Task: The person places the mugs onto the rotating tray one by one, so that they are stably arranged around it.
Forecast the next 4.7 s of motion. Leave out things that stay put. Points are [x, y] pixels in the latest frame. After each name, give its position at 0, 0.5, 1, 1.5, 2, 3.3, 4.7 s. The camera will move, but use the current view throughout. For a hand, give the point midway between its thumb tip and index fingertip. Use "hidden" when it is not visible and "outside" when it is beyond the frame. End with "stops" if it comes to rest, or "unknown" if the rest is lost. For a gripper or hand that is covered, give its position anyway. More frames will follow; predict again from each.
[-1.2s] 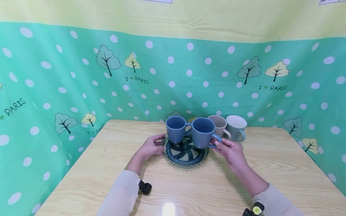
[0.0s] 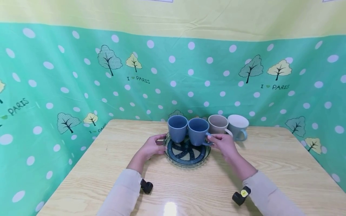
blue mug: [178, 129] [178, 129] [177, 130] [175, 130] [176, 130] [174, 133] [172, 135]
blue mug: [198, 131] [197, 130] [197, 130] [196, 129] [196, 129] [192, 128] [189, 127]
right hand: [207, 137] [207, 132] [209, 131] [215, 133] [221, 134] [247, 133] [243, 135]

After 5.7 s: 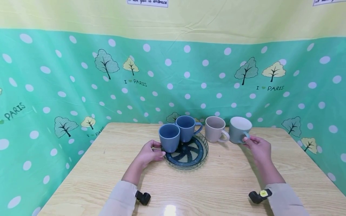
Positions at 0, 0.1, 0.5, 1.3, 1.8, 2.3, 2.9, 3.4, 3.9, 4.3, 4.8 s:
pale green mug with white interior: [239, 130] [239, 130] [240, 129] [245, 127] [242, 127] [235, 128] [229, 130] [224, 131] [216, 132] [208, 133] [201, 137]
right hand: [246, 138] [246, 138] [247, 138] [252, 137] [254, 138] [247, 141] [241, 142] [235, 143] [226, 145] [218, 146] [209, 148]

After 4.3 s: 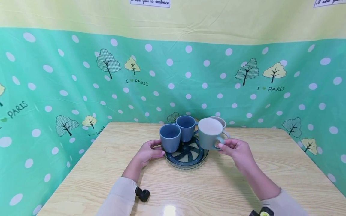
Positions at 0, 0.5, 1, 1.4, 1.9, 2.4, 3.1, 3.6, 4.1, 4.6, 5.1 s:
blue mug: [185, 128] [185, 128] [185, 128] [183, 127] [181, 127] [180, 126] stops
pale green mug with white interior: [209, 133] [202, 136] [201, 139] [200, 138] [199, 135] [198, 134] stops
left hand: [161, 148] [161, 148] [161, 148] [161, 149] [162, 148] [161, 149] [158, 145] [158, 141] [159, 139] [161, 141] [161, 142]
right hand: [218, 146] [210, 147] [207, 150] [208, 148] [210, 141] [211, 139] [216, 139] [221, 137] [229, 136] stops

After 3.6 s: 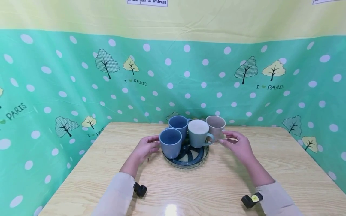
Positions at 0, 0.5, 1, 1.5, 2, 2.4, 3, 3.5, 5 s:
blue mug: [179, 125] [179, 125] [179, 125] [177, 125] [176, 125] [175, 125] [174, 126] stops
left hand: [158, 140] [159, 139] [161, 141] [161, 142] [161, 145] stops
right hand: [221, 137] [229, 135] [229, 134] [227, 134] [226, 135] [225, 136] [226, 137] [227, 137] [234, 141]

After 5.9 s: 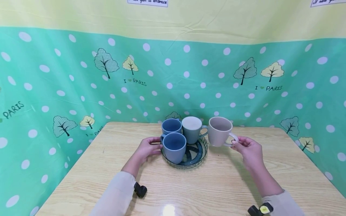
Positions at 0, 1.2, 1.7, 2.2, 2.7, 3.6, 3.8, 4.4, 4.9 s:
blue mug: [175, 148] [176, 149] [178, 150] [180, 150] [183, 150] stops
blue mug: [171, 127] [170, 128] [169, 129] [169, 131] [168, 133] stops
pale green mug with white interior: [191, 130] [190, 129] [189, 128] [187, 127] [185, 126] stops
pinkish beige mug: [219, 131] [215, 133] [215, 133] [213, 133] [211, 132] [207, 131] [206, 131] [202, 132] [200, 137]
right hand: [232, 141] [229, 143] [228, 143] [225, 143] [223, 142] [217, 142] [216, 142] [211, 145] [207, 150]

